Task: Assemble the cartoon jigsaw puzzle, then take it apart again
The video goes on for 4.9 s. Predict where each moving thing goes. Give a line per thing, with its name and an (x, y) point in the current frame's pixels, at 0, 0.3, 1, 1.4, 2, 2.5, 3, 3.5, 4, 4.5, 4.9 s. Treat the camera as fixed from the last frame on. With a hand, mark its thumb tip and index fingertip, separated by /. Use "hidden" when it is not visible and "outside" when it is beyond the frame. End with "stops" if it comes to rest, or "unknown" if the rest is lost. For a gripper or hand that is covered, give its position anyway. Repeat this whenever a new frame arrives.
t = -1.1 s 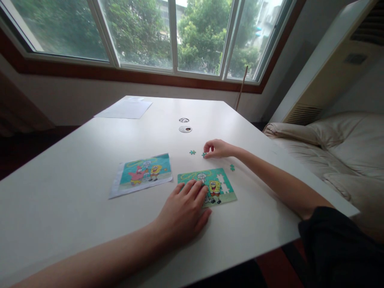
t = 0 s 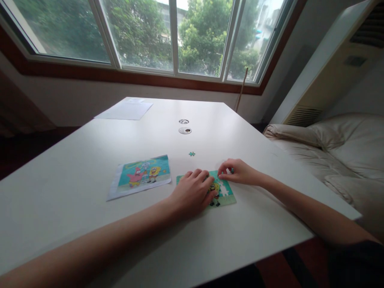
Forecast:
cartoon jigsaw puzzle: (206, 190) (206, 190) (206, 190) (206, 190) (206, 190) (207, 190) (207, 189) (207, 189) (202, 184) stops
teal puzzle piece: (232, 170) (232, 170) (232, 170) (232, 170) (230, 176) (222, 184) (223, 186) hidden hidden hidden hidden
teal puzzle piece: (192, 154) (192, 154) (192, 154) (192, 153) (201, 159) (201, 158) (201, 158) (200, 158) (217, 166) (219, 185) (219, 186)
left hand: (216, 192)/(214, 183) (217, 194)/(219, 180) (207, 175)/(207, 169) (188, 154)/(188, 152) (198, 158)/(199, 158) (213, 202)/(218, 188) (214, 204)/(219, 190) (212, 204)/(218, 189) (207, 195)/(213, 184) (211, 200)/(216, 192) (214, 201)/(218, 189)
right hand: (220, 177)/(220, 176) (218, 179)/(219, 176) (230, 166)/(229, 167) (233, 174)/(232, 169) (231, 177)/(231, 173) (222, 183)/(221, 180) (223, 188)/(223, 186) (203, 159)/(202, 156) (219, 167)/(221, 167) (221, 185)/(224, 183) (220, 186)/(221, 180)

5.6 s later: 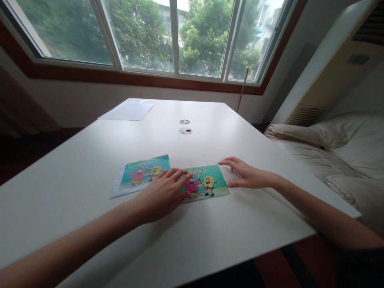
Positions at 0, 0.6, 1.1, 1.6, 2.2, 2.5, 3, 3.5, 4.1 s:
cartoon jigsaw puzzle: (202, 182) (201, 185) (202, 185) (202, 186) (259, 168) (266, 169) stops
cartoon reference picture sheet: (142, 174) (142, 174) (142, 174) (142, 174) (145, 173) (145, 174) (178, 157) (232, 142) (247, 147)
left hand: (189, 193)/(194, 177) (178, 196)/(180, 173) (180, 201)/(177, 173) (179, 197)/(177, 174) (160, 185)/(163, 171) (128, 192)/(134, 180) (167, 181)/(168, 168) (191, 173)/(187, 159) (191, 172)/(184, 159)
right hand: (228, 187)/(218, 165) (229, 196)/(219, 167) (229, 193)/(218, 167) (199, 191)/(194, 177) (261, 171)/(252, 162) (270, 172)/(260, 163) (225, 173)/(217, 163) (239, 152)/(234, 148) (242, 153)/(239, 145)

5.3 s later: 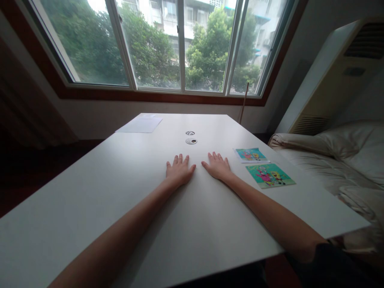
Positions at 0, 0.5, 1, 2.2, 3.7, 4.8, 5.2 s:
cartoon jigsaw puzzle: (270, 175) (270, 175) (270, 175) (270, 175) (270, 175) (252, 178) (245, 180)
cartoon reference picture sheet: (250, 155) (250, 155) (250, 155) (250, 155) (250, 155) (161, 150) (139, 150)

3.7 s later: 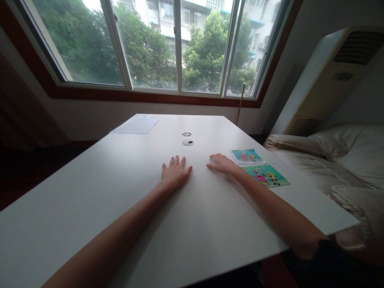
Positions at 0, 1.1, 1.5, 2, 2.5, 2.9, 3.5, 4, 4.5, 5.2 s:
cartoon jigsaw puzzle: (266, 175) (247, 180) (240, 181) (223, 195) (222, 199) (209, 203) (201, 197) (201, 194) (202, 199) (198, 203)
cartoon reference picture sheet: (247, 156) (156, 152) (132, 152) (127, 154) stops
left hand: (191, 166)/(184, 157) (160, 162)/(157, 157) (133, 157)/(129, 155) (128, 158)/(123, 156) (183, 161)/(181, 158) (209, 182)/(209, 179) (207, 185)/(205, 179) (207, 183)/(206, 180) (207, 186)/(207, 183) (211, 173)/(209, 174)

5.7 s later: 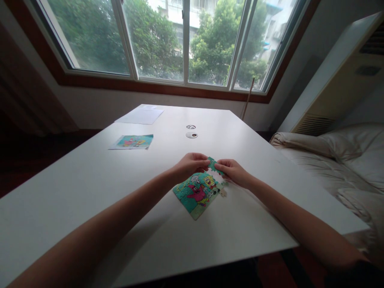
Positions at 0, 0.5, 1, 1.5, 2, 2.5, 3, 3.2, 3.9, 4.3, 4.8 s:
left hand: (212, 163)/(211, 164) (211, 164)/(211, 162) (214, 162)/(210, 165) (202, 159)/(202, 161) (207, 165)/(206, 165) (206, 166)/(207, 164) (211, 179)/(213, 176) (211, 179)/(212, 176) (194, 161)/(190, 161) (226, 198)/(224, 190) (226, 192)/(222, 193)
right hand: (214, 166)/(216, 171) (214, 166)/(217, 171) (214, 166)/(214, 168) (216, 163)/(217, 166) (214, 165)/(213, 169) (216, 165)/(213, 167) (219, 180)/(220, 178) (217, 179)/(218, 177) (232, 193)/(226, 181) (229, 179)/(227, 176) (228, 183)/(225, 180)

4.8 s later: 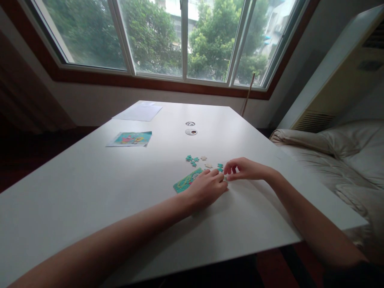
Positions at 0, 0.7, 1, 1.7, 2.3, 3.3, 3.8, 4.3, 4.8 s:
cartoon jigsaw puzzle: (196, 190) (198, 191) (198, 191) (198, 191) (198, 191) (207, 198) (210, 201) (211, 200) (210, 195)
left hand: (227, 190)/(223, 190) (193, 157)/(191, 154) (194, 162)/(197, 160) (193, 164)/(193, 159) (192, 162)/(193, 158) (194, 203)/(199, 195) (197, 209)/(203, 194) (198, 209)/(203, 195) (199, 189)/(196, 183)
right hand: (228, 180)/(226, 177) (217, 166)/(214, 165) (207, 165)/(207, 164) (205, 158)/(204, 157) (213, 169)/(212, 153) (210, 192)/(212, 177) (211, 192)/(206, 174) (205, 184)/(207, 182) (204, 179)/(205, 179)

